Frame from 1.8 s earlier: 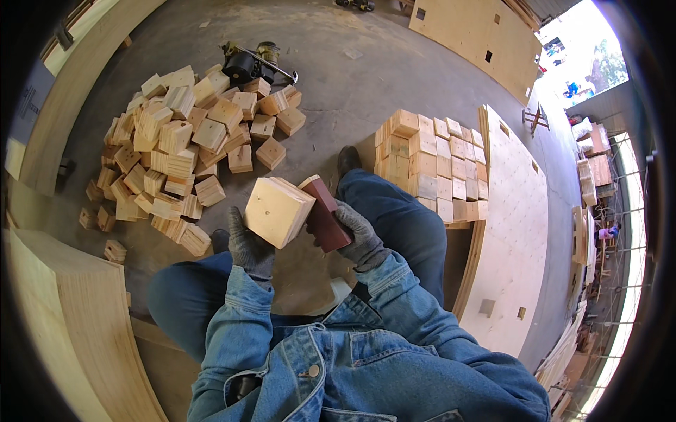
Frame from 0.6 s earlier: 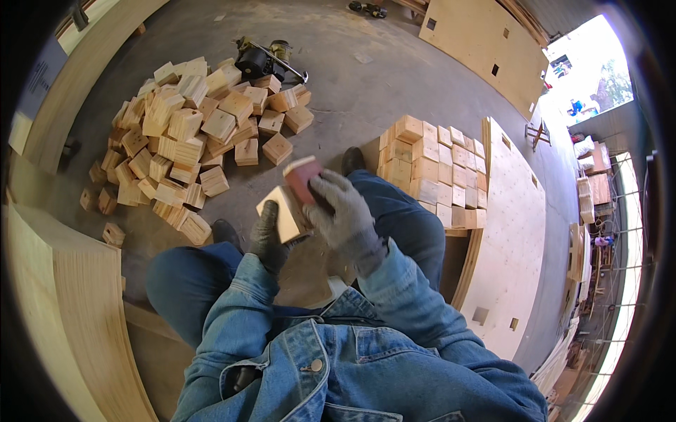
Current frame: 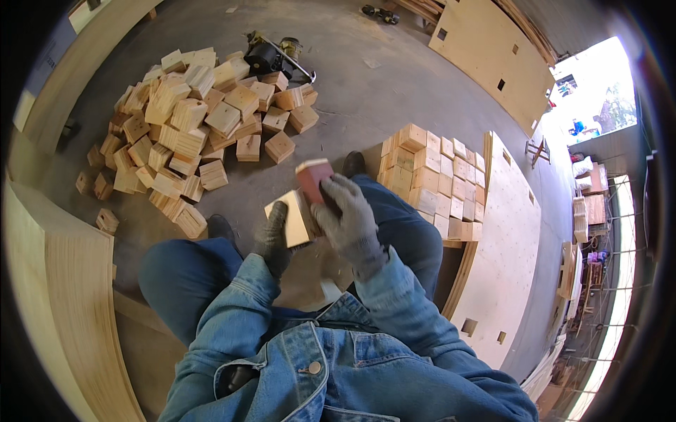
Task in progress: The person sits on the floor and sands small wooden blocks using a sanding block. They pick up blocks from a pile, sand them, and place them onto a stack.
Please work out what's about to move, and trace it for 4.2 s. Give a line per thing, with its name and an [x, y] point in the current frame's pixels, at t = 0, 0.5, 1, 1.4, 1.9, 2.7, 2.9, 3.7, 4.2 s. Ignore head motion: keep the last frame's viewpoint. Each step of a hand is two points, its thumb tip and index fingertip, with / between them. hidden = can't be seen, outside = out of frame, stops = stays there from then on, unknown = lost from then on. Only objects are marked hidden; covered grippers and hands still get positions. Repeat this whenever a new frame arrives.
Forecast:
dark red sanding block: [319, 188] [321, 205] [316, 219] [313, 226] [311, 220] [316, 198] [323, 192] [322, 232] [314, 230]
right hand: [318, 207]/[329, 181] [322, 226]/[331, 199] [316, 235]/[323, 209] [313, 243]/[321, 215] [312, 239]/[320, 210] [320, 212]/[327, 188] [321, 206]/[330, 184] [322, 246]/[328, 219] [316, 247]/[325, 219]

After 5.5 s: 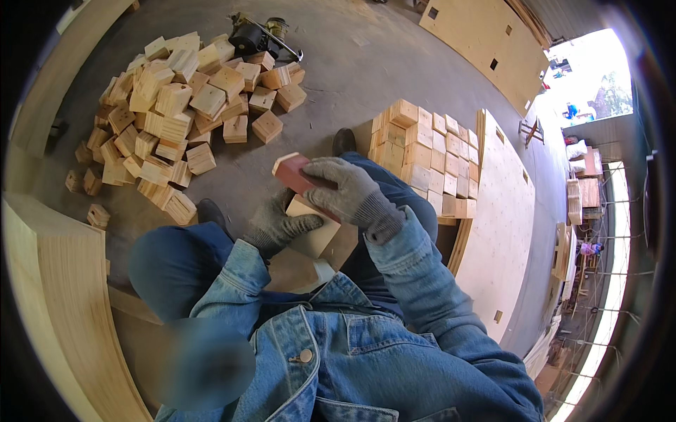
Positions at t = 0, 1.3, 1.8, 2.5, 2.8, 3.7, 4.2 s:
dark red sanding block: [304, 184] [309, 183] [346, 184] [323, 213] [317, 211] [467, 194] [460, 233]
pale square plywood block: [312, 225] [297, 216] [290, 206] [274, 197] [268, 189] [246, 176] [247, 181]
left hand: [320, 221]/[308, 189] [305, 216]/[291, 182] [295, 204]/[284, 177] [247, 189]/[259, 168] [220, 178]/[252, 167] [208, 167]/[231, 160] [222, 180]/[231, 172]
right hand: [313, 197]/[312, 168] [314, 193]/[315, 172] [350, 190]/[352, 171] [318, 210]/[321, 204] [313, 211]/[317, 203] [465, 195]/[467, 183] [461, 226]/[461, 222]

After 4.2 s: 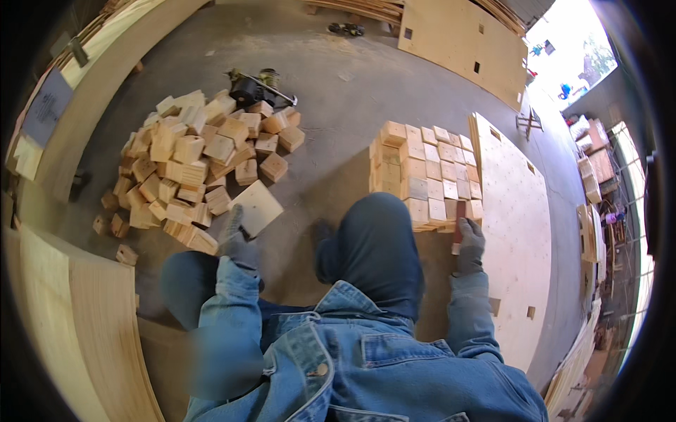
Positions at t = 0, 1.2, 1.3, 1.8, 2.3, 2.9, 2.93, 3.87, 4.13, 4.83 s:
dark red sanding block: [459, 226] [434, 207] stops
pale square plywood block: [256, 208] [261, 218] [265, 216] [270, 205] [263, 206] [287, 171] [296, 160] [389, 154] [393, 153] [395, 150]
left hand: [234, 208]/[242, 202] [240, 217]/[244, 218] [243, 216]/[245, 215] [249, 207]/[253, 204] [251, 208]/[253, 196] [232, 206]/[241, 199] [231, 207]/[241, 200] [260, 224]/[262, 223] [263, 225]/[265, 227] [269, 229]/[270, 229]
right hand: [460, 220]/[461, 217] [425, 214]/[442, 207] [429, 207]/[445, 202] [381, 162]/[387, 146] [279, 214]/[284, 181] [302, 181]/[307, 158] [313, 168]/[315, 150] [394, 159]/[389, 166] stops

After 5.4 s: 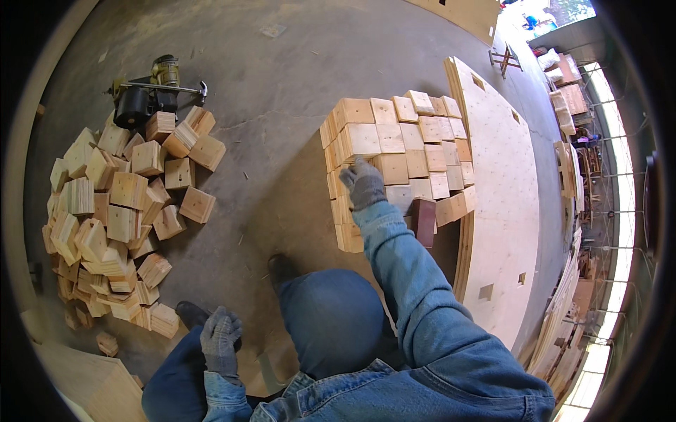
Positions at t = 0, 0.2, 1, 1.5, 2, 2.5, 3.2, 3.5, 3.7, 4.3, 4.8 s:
dark red sanding block: [424, 222] [424, 222] [424, 222] [424, 222] [423, 216] [425, 208] [237, 277] [208, 343] [211, 338] [215, 291] [267, 237]
left hand: [223, 320]/[223, 309] [225, 319]/[223, 307] [222, 307]/[218, 303] [210, 309]/[210, 304] [218, 320]/[218, 317] [239, 323]/[240, 311] [231, 333]/[229, 308] [220, 331]/[219, 313] [219, 325]/[217, 311] [224, 318]/[222, 277] [212, 244]/[177, 215]
right hand: [357, 158]/[352, 161] [345, 199]/[345, 197] [395, 252]/[400, 243] [409, 247]/[437, 232] [405, 231]/[439, 218] [415, 217]/[425, 207] [280, 311]/[270, 252] [240, 363]/[215, 322] [242, 364]/[219, 314] [246, 320]/[236, 245] [285, 275]/[285, 226]

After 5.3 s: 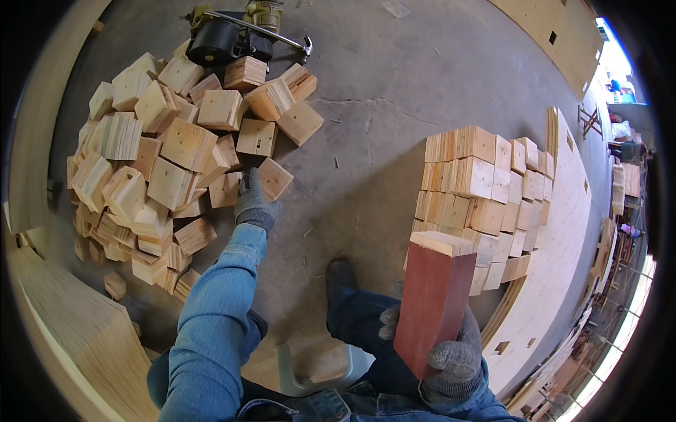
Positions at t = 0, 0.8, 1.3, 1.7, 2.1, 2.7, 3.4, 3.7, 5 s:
dark red sanding block: [433, 304] [422, 340] [354, 317] [337, 369] [318, 388] [317, 384] [301, 372] [301, 371] [293, 382]
orange-tan square plywood block: [272, 179] [294, 252] [248, 337] [291, 370] [269, 386] [262, 399] [267, 374] [268, 371] [246, 364]
left hand: [277, 201]/[252, 168] [268, 262]/[281, 255] [230, 359]/[245, 331] [249, 384]/[269, 364] [238, 398]/[263, 374] [231, 411]/[267, 379] [234, 381]/[265, 354] [236, 377]/[265, 352] [219, 371]/[244, 346]
right hand: [438, 353]/[419, 282] [413, 386]/[410, 288] [336, 353]/[358, 280] [330, 389]/[322, 346] [314, 408]/[305, 365] [304, 405]/[314, 355] [302, 392]/[326, 353] [305, 390]/[325, 354] [309, 392]/[309, 371]

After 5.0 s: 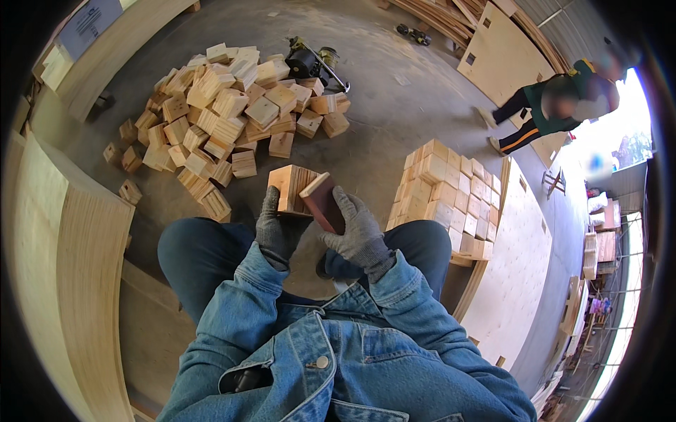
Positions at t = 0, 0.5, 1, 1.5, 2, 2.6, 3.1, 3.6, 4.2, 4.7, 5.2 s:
dark red sanding block: [324, 204] [329, 195] [341, 184] [343, 186] [322, 181] [320, 171] [302, 181] [302, 191] [307, 171] [311, 176] [313, 175]
orange-tan square plywood block: [293, 191] [293, 189] [297, 189] [296, 187] [292, 185] [289, 182] [278, 182] [289, 179] [291, 186] [296, 191] [298, 191]
right hand: [326, 235]/[342, 186] [320, 225]/[346, 183] [326, 201]/[355, 177] [330, 199]/[357, 173] [316, 204]/[345, 171] [309, 198]/[336, 163] [295, 207]/[313, 172] [300, 217]/[315, 180] [305, 193]/[320, 158] [308, 198]/[325, 166] [311, 199]/[328, 166]

